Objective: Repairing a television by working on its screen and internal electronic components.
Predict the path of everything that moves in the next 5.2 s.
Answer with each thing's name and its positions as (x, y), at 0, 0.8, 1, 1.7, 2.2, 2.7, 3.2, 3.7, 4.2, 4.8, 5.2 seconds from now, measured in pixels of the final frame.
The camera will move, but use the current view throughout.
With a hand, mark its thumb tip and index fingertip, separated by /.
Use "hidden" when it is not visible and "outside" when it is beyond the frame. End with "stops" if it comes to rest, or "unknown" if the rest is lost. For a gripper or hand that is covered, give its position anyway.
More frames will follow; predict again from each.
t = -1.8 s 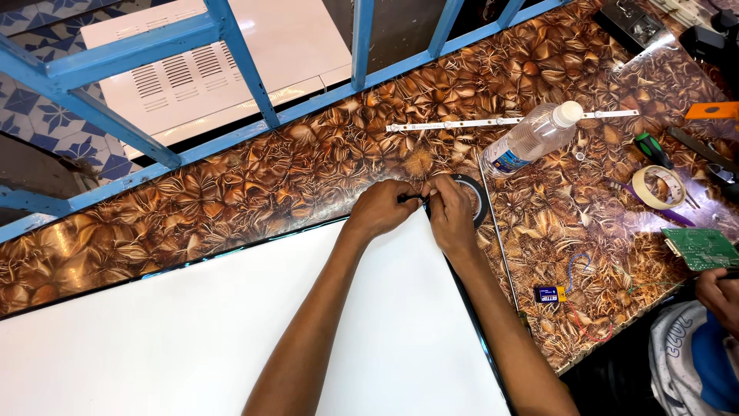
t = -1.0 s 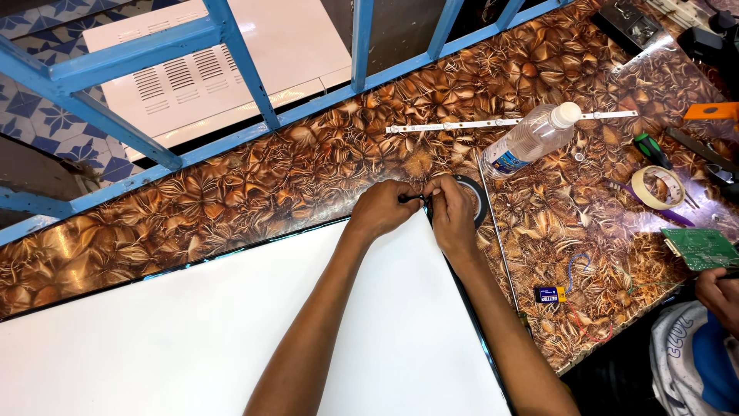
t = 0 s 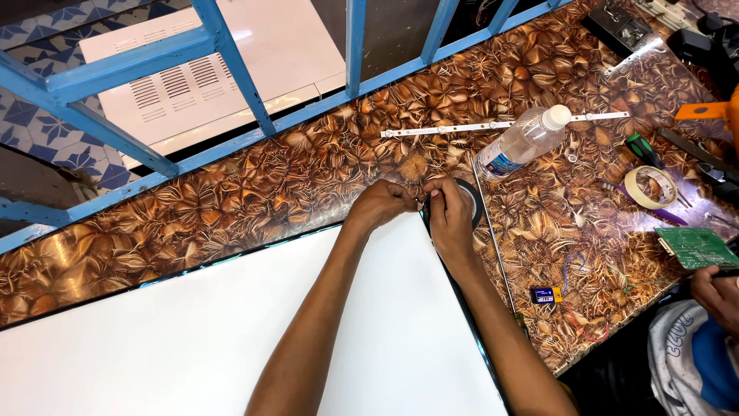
left hand: (420, 208)/(412, 209) (415, 209)/(408, 211) (415, 207)/(408, 211) (419, 204)/(408, 210) (427, 210)/(410, 216) (416, 208)/(407, 212) (416, 207)/(410, 210) (419, 205)/(408, 209) (412, 205)/(405, 207) (414, 194)/(406, 194) (399, 181)/(391, 186)
right hand: (439, 189)/(426, 190) (439, 189)/(425, 190) (438, 189)/(425, 191) (439, 190)/(425, 191) (438, 190)/(425, 191) (438, 190)/(424, 191) (438, 189)/(425, 190) (436, 191)/(424, 191) (452, 196)/(439, 196) (537, 329)/(520, 323) (520, 404)/(504, 387)

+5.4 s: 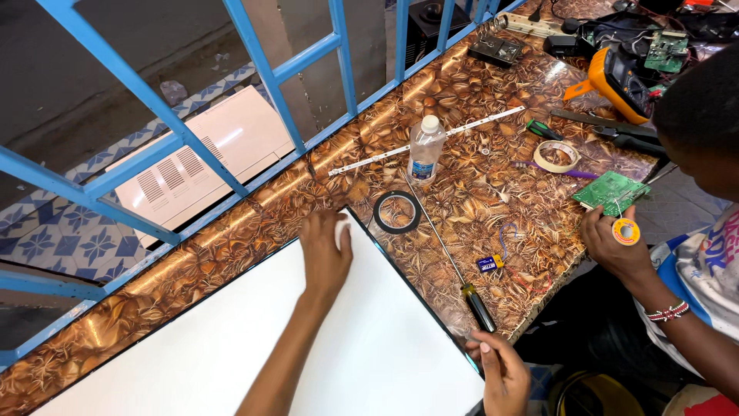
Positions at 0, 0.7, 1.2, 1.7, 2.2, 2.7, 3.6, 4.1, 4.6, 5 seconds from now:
left hand: (344, 226)/(345, 217) (464, 330)/(465, 331) (462, 336)/(466, 338) stops
right hand: (487, 347)/(475, 334) (495, 347)/(494, 342) (484, 357)/(483, 356) stops

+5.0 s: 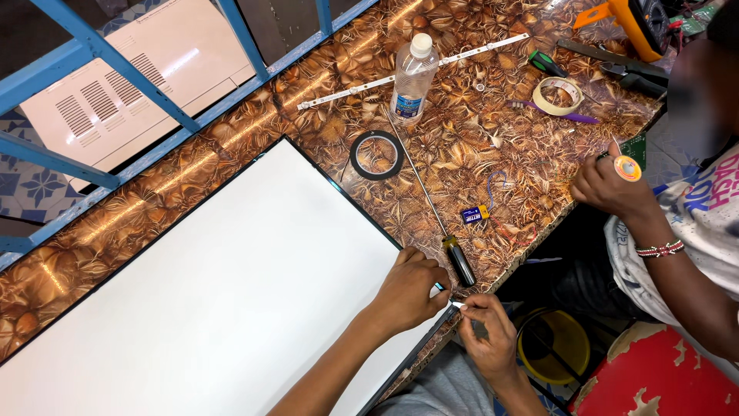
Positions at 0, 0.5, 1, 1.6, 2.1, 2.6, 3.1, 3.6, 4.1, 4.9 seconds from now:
small metal blade: (458, 305) (458, 304) (458, 304) (458, 304) (458, 304) (457, 301) (462, 291) (448, 284) stops
left hand: (447, 293)/(445, 295) (447, 293)/(445, 295) (447, 292)/(445, 295) (447, 292)/(444, 295) (447, 292)/(445, 295) (447, 292)/(444, 293) (440, 272)/(438, 273) stops
right hand: (465, 311)/(465, 312) (465, 310)/(464, 312) (464, 310)/(464, 312) (464, 310)/(464, 312) (463, 310)/(464, 311) (463, 308)/(463, 307) (472, 294)/(472, 292) (452, 292)/(453, 289) stops

